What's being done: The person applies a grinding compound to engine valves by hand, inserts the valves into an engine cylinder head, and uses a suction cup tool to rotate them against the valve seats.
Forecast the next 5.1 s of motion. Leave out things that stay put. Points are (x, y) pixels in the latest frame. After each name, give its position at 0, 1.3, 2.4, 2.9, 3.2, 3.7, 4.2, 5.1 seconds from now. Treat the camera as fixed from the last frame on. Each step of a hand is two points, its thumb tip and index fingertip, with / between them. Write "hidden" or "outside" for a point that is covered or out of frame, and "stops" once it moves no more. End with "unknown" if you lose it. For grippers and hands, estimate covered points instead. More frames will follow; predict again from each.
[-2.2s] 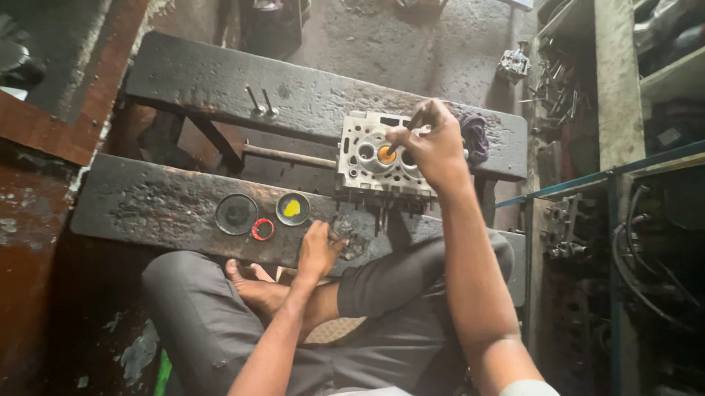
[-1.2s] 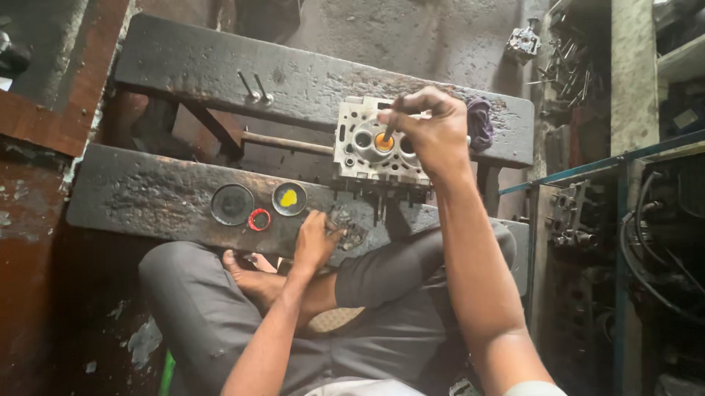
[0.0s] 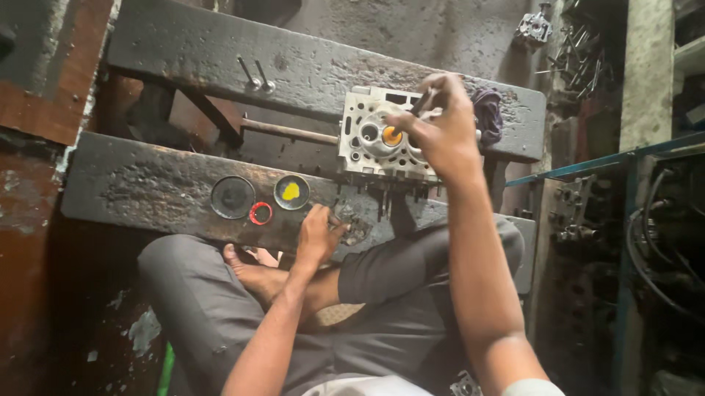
left hand: (348, 229)/(335, 225) (347, 229)/(333, 224) (347, 227)/(334, 224) (350, 230)/(337, 226) (346, 232)/(339, 225) (329, 230)/(313, 209) (328, 222)/(291, 195) (325, 228)/(293, 202)
right hand: (401, 113)/(420, 100) (429, 109)/(418, 108) (436, 105)/(424, 105) (430, 74)/(420, 111) (462, 61)/(451, 102) (460, 43)/(455, 88) (455, 101)/(451, 85) (463, 100)/(442, 105)

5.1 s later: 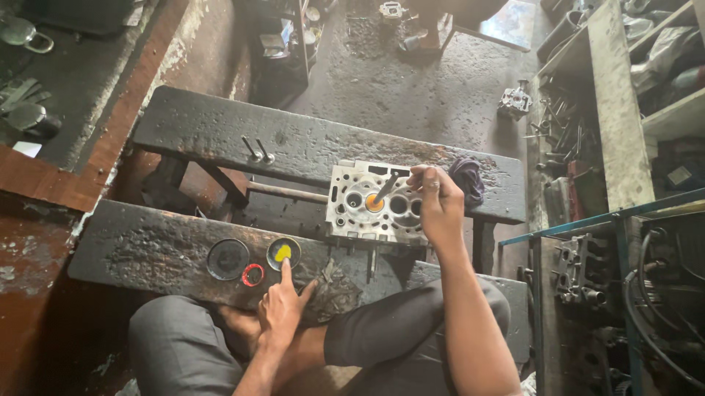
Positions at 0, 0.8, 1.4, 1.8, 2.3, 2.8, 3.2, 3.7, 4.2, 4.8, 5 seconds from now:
right hand: (428, 169)/(412, 171) (424, 168)/(408, 176) (415, 171)/(412, 173) (416, 171)/(413, 173) (414, 172)/(411, 173) (418, 197)/(404, 170) (422, 201)/(405, 182) (448, 210)/(423, 207) (452, 220)/(429, 222) (505, 179)/(499, 171) (500, 176)/(493, 168)

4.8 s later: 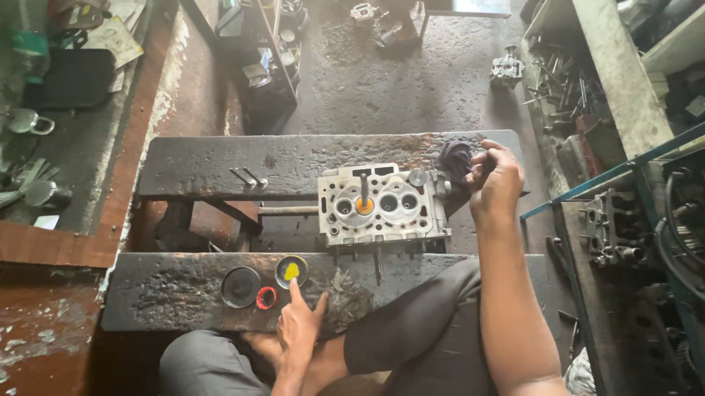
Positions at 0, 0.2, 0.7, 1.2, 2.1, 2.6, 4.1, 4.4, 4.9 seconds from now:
right hand: (493, 153)/(486, 146) (487, 151)/(478, 145) (472, 153)/(461, 147) (427, 165)/(418, 173) (440, 155)/(430, 165) (452, 148)/(439, 159) (460, 148)/(447, 156) (463, 145)/(450, 153) (473, 210)/(467, 173)

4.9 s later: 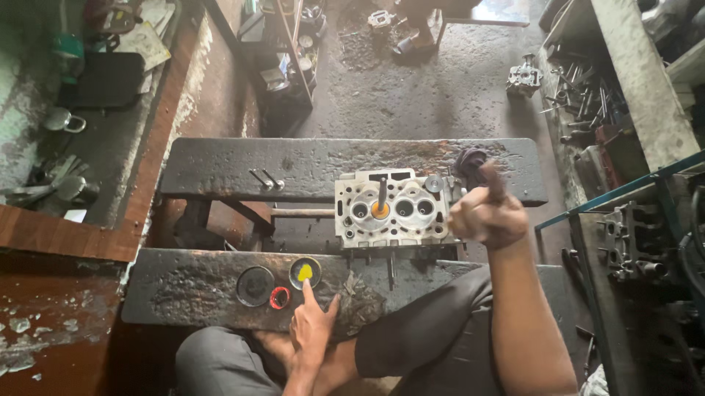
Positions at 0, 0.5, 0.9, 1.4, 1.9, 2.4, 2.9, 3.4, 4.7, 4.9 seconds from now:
valve lapping stick with orange suction cup: (382, 195) (382, 195) (382, 195) (382, 195) (382, 195) (382, 195) (382, 195) (382, 195) (393, 186) (397, 189)
right hand: (497, 215)/(493, 177) (471, 163)/(461, 158) (473, 162)/(462, 159) (472, 162)/(462, 157) (470, 163)/(462, 158) (470, 163)/(461, 158) (470, 162)/(460, 158) (462, 164)/(451, 161) (389, 193)/(389, 169) (396, 190)/(396, 169)

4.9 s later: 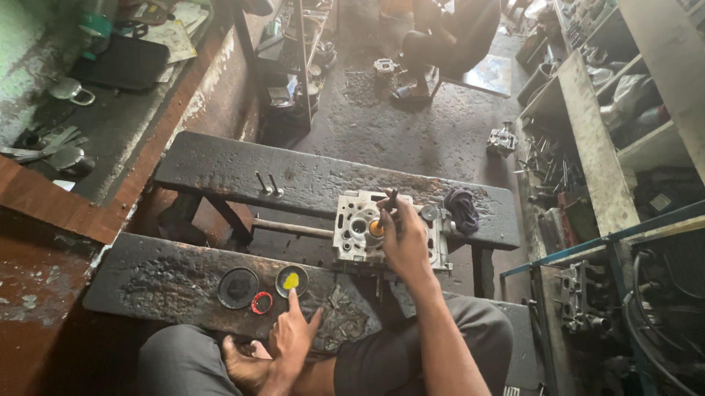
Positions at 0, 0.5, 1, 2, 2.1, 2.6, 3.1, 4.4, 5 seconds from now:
right hand: (386, 212)/(388, 193) (436, 206)/(418, 214) (426, 205)/(410, 212) (384, 224)/(383, 210) (386, 223)/(383, 209) (382, 223)/(385, 207) (380, 225)/(385, 203) (439, 215)/(425, 209) (439, 223)/(414, 206)

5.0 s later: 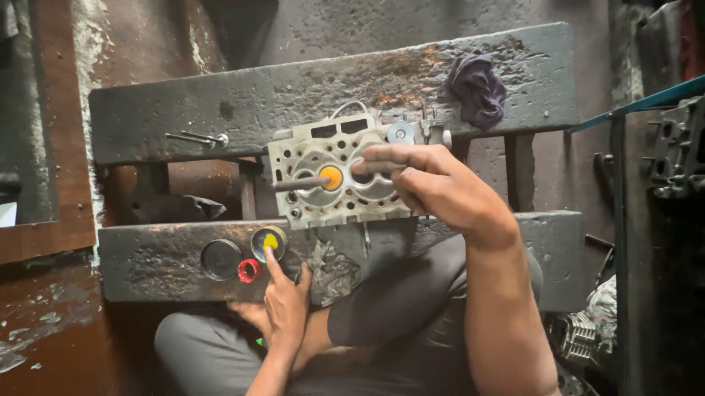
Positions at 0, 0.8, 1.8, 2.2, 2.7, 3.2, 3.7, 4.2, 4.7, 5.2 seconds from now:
left hand: (306, 270)/(262, 252) (308, 272)/(265, 256) (293, 270)/(251, 256) (305, 276)/(264, 262) (299, 276)/(263, 261) (305, 270)/(270, 255) (307, 260)/(276, 246) stops
right hand: (404, 184)/(366, 158) (418, 206)/(375, 204) (390, 210)/(348, 195) (389, 193)/(355, 180) (386, 181)/(358, 164) (368, 193)/(343, 168) (307, 195)/(286, 172) (322, 178)/(310, 151) (288, 208)/(266, 180) (296, 191)/(282, 157)

